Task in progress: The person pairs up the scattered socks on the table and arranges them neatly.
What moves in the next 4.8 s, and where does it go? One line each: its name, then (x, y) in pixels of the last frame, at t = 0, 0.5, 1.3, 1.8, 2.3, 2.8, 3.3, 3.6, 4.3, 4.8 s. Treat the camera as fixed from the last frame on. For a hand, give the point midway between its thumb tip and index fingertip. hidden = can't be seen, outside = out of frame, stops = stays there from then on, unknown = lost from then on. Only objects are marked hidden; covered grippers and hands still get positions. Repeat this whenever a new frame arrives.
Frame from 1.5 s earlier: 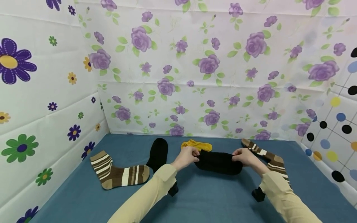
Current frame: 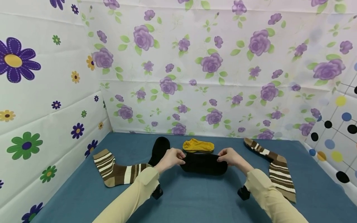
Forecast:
black ankle sock: (204, 164) (200, 167) (200, 170) (199, 170) (195, 171) stops
left hand: (183, 159) (180, 163) (180, 167) (179, 165) (176, 162) (170, 156) (165, 159) (163, 161) (165, 165) (165, 173)
right hand: (214, 158) (212, 161) (211, 163) (213, 164) (214, 163) (213, 161) (207, 157) (200, 159) (193, 158) (190, 159)

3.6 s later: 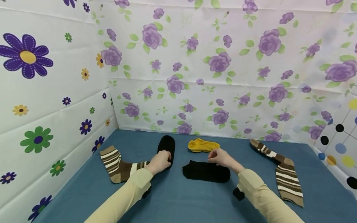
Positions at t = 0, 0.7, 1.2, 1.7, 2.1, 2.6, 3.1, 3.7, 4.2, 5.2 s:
black ankle sock: (167, 147) (169, 151) (172, 155) (173, 160) stops
left hand: (169, 160) (170, 164) (171, 171) (168, 168) (162, 162) (162, 164) (160, 164) (161, 164) stops
right hand: (206, 159) (198, 158) (196, 158) (188, 153) (185, 148) (181, 146) (178, 145) (176, 145) (177, 147) (180, 147)

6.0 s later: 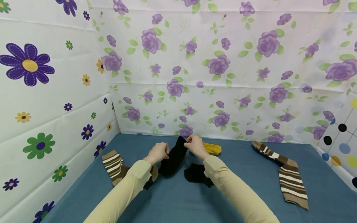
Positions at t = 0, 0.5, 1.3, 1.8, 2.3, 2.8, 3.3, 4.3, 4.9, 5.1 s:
black ankle sock: (175, 158) (177, 153) (181, 152) (184, 152) (187, 152) (192, 154) (197, 158) (206, 170) (207, 172) (207, 172)
left hand: (166, 155) (167, 150) (169, 146) (173, 145) (176, 145) (181, 146) (186, 148) (196, 157) stops
right hand: (184, 143) (189, 142) (196, 144) (200, 146) (203, 147) (210, 152) (216, 157) (225, 169) (227, 174) (226, 175)

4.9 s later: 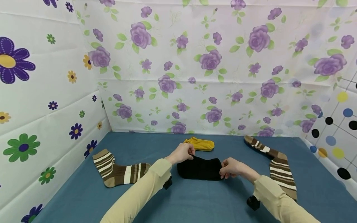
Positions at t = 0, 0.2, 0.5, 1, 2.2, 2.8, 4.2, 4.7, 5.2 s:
black ankle sock: (200, 168) (200, 169) (201, 169) (201, 169) (202, 170) (202, 169) (202, 161) stops
left hand: (191, 155) (191, 155) (192, 155) (191, 155) (189, 168) (188, 166) (189, 160) stops
right hand: (219, 170) (218, 170) (218, 168) (212, 155) (210, 171) (210, 169) (211, 160) stops

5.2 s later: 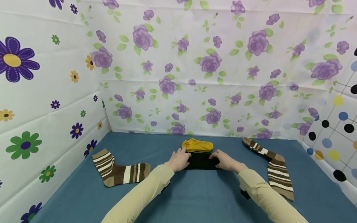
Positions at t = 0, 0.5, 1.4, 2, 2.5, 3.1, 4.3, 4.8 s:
brown striped sock: (119, 173) (119, 173) (119, 173) (119, 173) (119, 173) (119, 173) (126, 173) (131, 173)
left hand: (188, 159) (182, 149) (160, 144) (140, 146) (125, 149) (117, 156) (117, 159) (119, 157)
right hand: (210, 161) (204, 151) (187, 148) (171, 152) (161, 157) (150, 164) (157, 170) (162, 170)

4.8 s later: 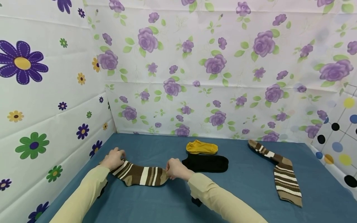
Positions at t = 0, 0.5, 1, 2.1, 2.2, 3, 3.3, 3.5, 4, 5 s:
brown striped sock: (136, 174) (135, 174) (135, 173) (137, 173) (138, 173) (145, 171) (148, 168) (150, 168) (158, 165) (174, 165)
left hand: (124, 158) (111, 155) (108, 156) (107, 155) (107, 155) (111, 149) (111, 145) (114, 145) (122, 142) (136, 143)
right hand: (166, 172) (165, 171) (164, 171) (165, 170) (165, 170) (173, 165) (176, 164) (179, 162) (186, 161) (204, 158)

